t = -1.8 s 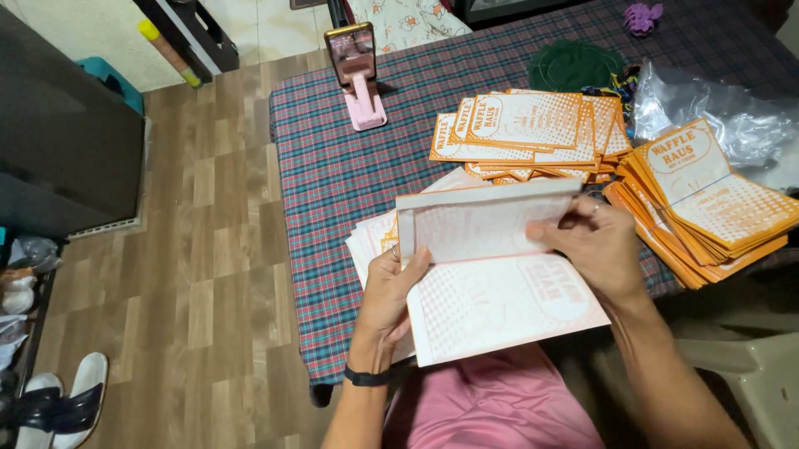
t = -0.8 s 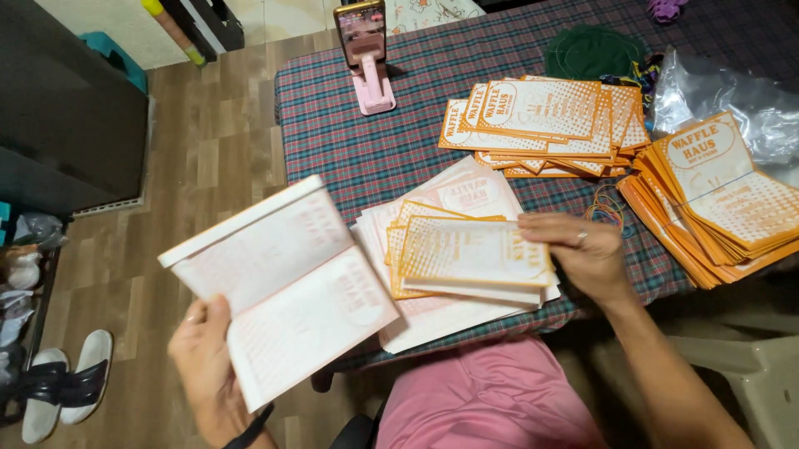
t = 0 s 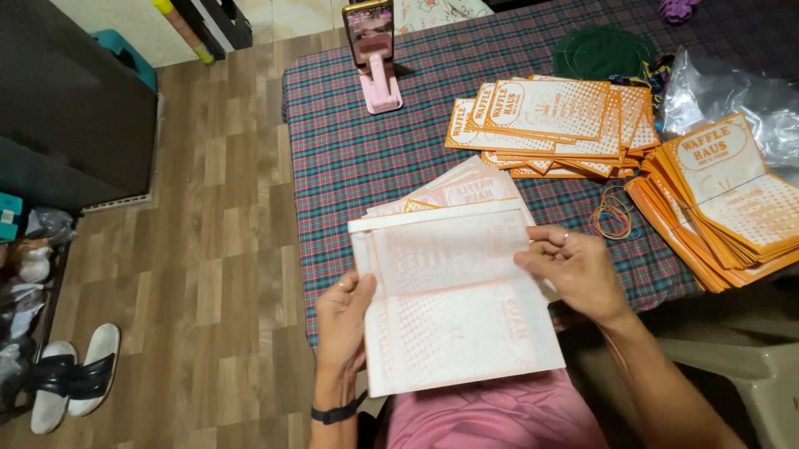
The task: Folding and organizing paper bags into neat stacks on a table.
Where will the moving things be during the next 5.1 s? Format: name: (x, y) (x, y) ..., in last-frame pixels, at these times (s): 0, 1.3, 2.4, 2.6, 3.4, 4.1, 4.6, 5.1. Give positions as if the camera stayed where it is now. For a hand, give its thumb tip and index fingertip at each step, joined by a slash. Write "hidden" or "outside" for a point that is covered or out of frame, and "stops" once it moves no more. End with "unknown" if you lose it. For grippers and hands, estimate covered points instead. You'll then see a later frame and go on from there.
orange and white paper bag bundle: (452, 289) (312, 285) (304, 292) (284, 303) (462, 258) stops
orange and white paper bag bundle: (547, 107) (547, 107) (547, 107) (547, 107) (547, 107) (472, 166) (499, 181) (498, 196)
orange and white paper bag: hidden hidden (463, 256) (451, 244) hidden hidden hidden hidden
left hand: (366, 278)/(375, 276) (252, 295)/(260, 297) (239, 300)/(249, 307) (213, 311)/(221, 321) (397, 234)/(422, 237) (499, 215)/(498, 172) (496, 238)/(476, 182) (487, 244)/(478, 190)
right hand: (522, 258)/(524, 237) (534, 241)/(535, 227) (534, 244)/(530, 237) (517, 260)/(504, 259) (569, 181)/(552, 168) (521, 199)/(509, 178) (500, 226)/(496, 214) (512, 242)/(496, 233)

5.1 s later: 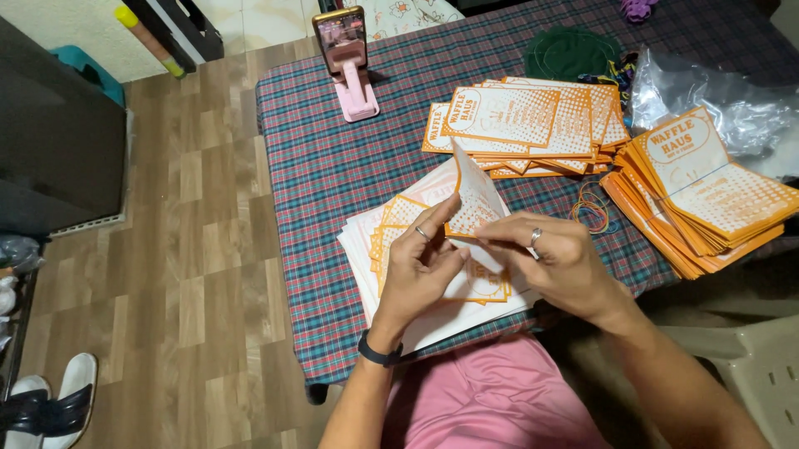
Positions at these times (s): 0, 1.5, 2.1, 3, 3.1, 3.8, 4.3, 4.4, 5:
orange and white paper bag bundle: (474, 202) (306, 289) (421, 306) (374, 313) (406, 304) (286, 329) (399, 317) (417, 309) (274, 320)
left hand: (467, 249)/(454, 197) (250, 295)/(260, 300) (350, 291)/(361, 287) (303, 304)/(314, 298) (337, 296)/(348, 286) (221, 334)/(233, 341) (329, 305)/(335, 313) (350, 296)/(359, 298) (205, 333)/(220, 339)
right hand: (490, 247)/(474, 240) (529, 234)/(527, 221) (478, 276)/(489, 259) (476, 269)/(465, 253) (468, 281)/(477, 264) (524, 235)/(525, 226) (482, 276)/(475, 260) (475, 288)/(482, 266) (515, 242)/(510, 230)

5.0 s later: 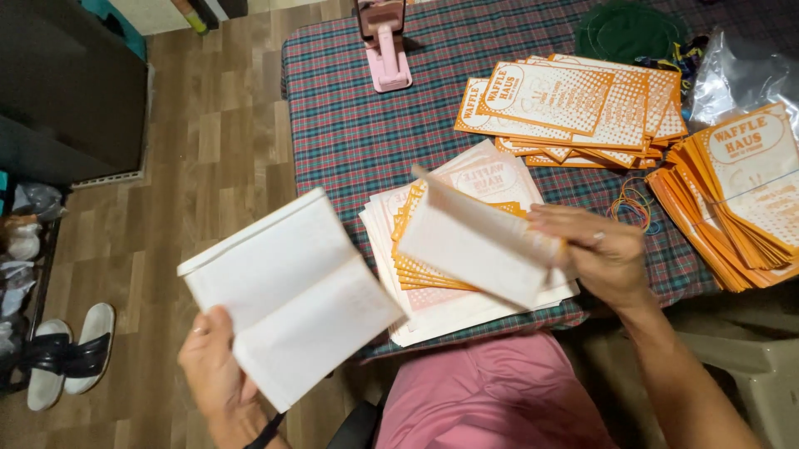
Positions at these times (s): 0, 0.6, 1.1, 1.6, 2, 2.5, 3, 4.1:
orange and white paper bag bundle: (293, 297) (478, 270) (488, 240) (478, 243) (478, 243) (478, 243) hidden hidden
orange and white paper bag bundle: (546, 97) (546, 97) (553, 99) (529, 172) (543, 180) (535, 220) (531, 245) (300, 281)
left hand: (224, 303)/(238, 311) (402, 240)/(408, 233) (416, 231)/(437, 236) (542, 225)/(529, 174) (522, 241)/(502, 189) (518, 248)/(521, 198) (461, 236)/(465, 227) (229, 286)/(240, 293)
right hand: (552, 237)/(548, 223) (531, 257)/(528, 236) (579, 159)/(575, 131) (543, 213)/(536, 198) (541, 230)/(538, 209) (535, 252)/(515, 240) (583, 218)/(599, 191) (520, 265)/(501, 255)

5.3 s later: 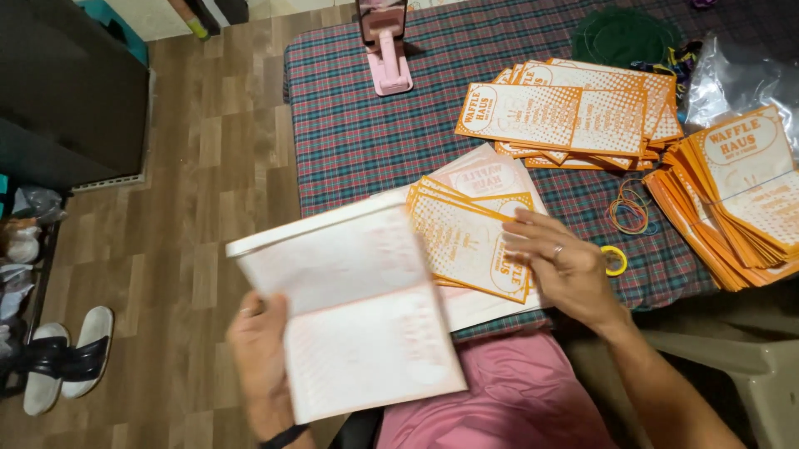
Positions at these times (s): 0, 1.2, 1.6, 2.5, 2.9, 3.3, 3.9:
orange and white paper bag bundle: (356, 303) (289, 293) (422, 304) (372, 295) (486, 255) (475, 245) (471, 249)
orange and white paper bag bundle: (517, 114) (517, 114) (517, 114) (517, 114) (517, 114) (528, 120) (545, 150)
left hand: (284, 295)/(288, 292) (220, 310)/(216, 322) (339, 287)/(342, 290) (299, 282)/(303, 281) (413, 230)/(428, 227) (400, 219)/(429, 216) (545, 215)/(527, 162)
right hand: (518, 254)/(509, 248) (544, 241)/(523, 230) (496, 277)/(498, 254) (526, 252)/(511, 240) (549, 243)/(532, 230) (574, 160)/(564, 153) (544, 207)/(552, 185)

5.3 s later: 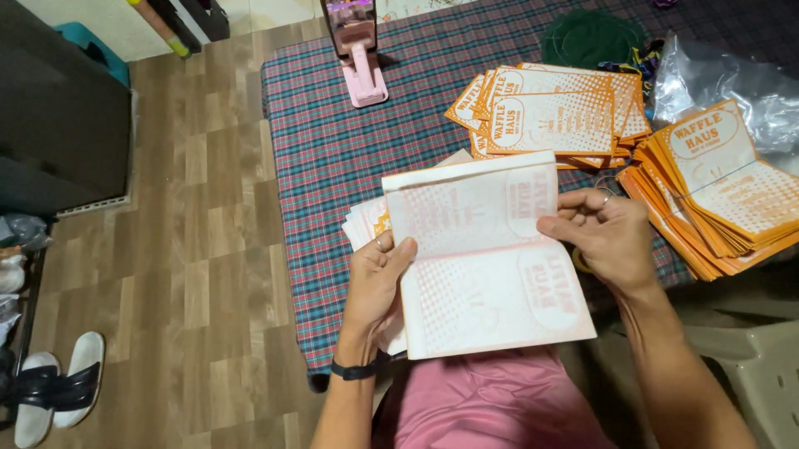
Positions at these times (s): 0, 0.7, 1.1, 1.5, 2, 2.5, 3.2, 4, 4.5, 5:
orange and white paper bag bundle: (484, 253) (341, 298) (438, 283) (279, 299) (437, 288) (267, 293) (467, 259) (468, 273) stops
orange and white paper bag bundle: (549, 123) (549, 123) (549, 123) (549, 123) (549, 123) (549, 123) (553, 127) (491, 165) (503, 183) (506, 187)
left hand: (412, 244)/(421, 232) (270, 300)/(275, 293) (362, 275)/(370, 262) (224, 312)/(229, 303) (369, 283)/(373, 277) (214, 312)/(219, 302) (404, 233)/(432, 236) (506, 237)/(467, 161) (495, 249)/(465, 170) (489, 251)/(463, 174)
right hand: (540, 224)/(547, 209) (500, 247)/(483, 241) (503, 255)/(503, 230) (524, 236)/(507, 234) (493, 257)/(499, 238) (522, 243)/(502, 238) (591, 154)/(586, 152) (498, 222)/(497, 195) (494, 228)/(493, 207) (486, 234)/(481, 218)

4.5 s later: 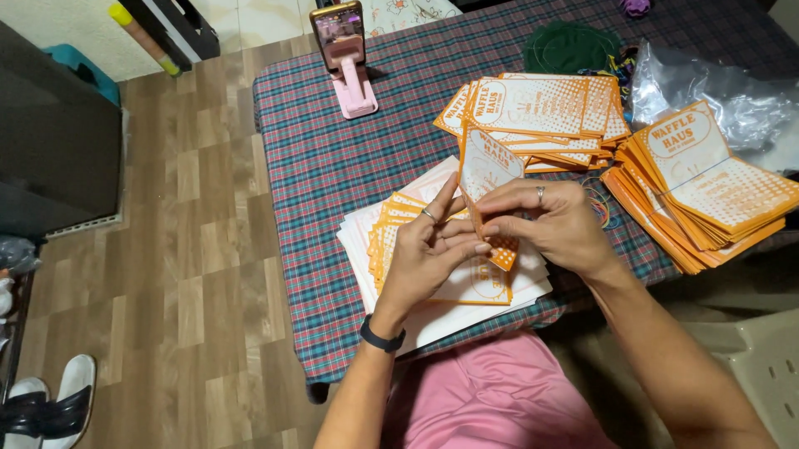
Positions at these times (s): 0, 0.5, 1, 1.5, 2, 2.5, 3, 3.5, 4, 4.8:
orange and white paper bag bundle: (489, 187) (493, 190) (493, 191) (489, 200) (461, 214) (461, 263) (273, 295) (426, 295) (277, 307) (451, 269)
left hand: (484, 250)/(453, 176) (478, 253)/(450, 179) (476, 256)/(452, 181) (465, 250)/(458, 186) (399, 227)/(405, 236) (389, 250)/(401, 249) (205, 301)/(218, 304) (352, 278)/(363, 277) (210, 316)/(222, 324) (373, 255)/(409, 251)
right hand: (482, 230)/(480, 210) (475, 236)/(469, 221) (472, 241)/(465, 227) (469, 235)/(471, 235) (524, 214)/(564, 140) (529, 223)/(537, 189) (517, 247)/(500, 245) (479, 261)/(491, 250) (522, 236)/(506, 231) (546, 207)/(521, 194)

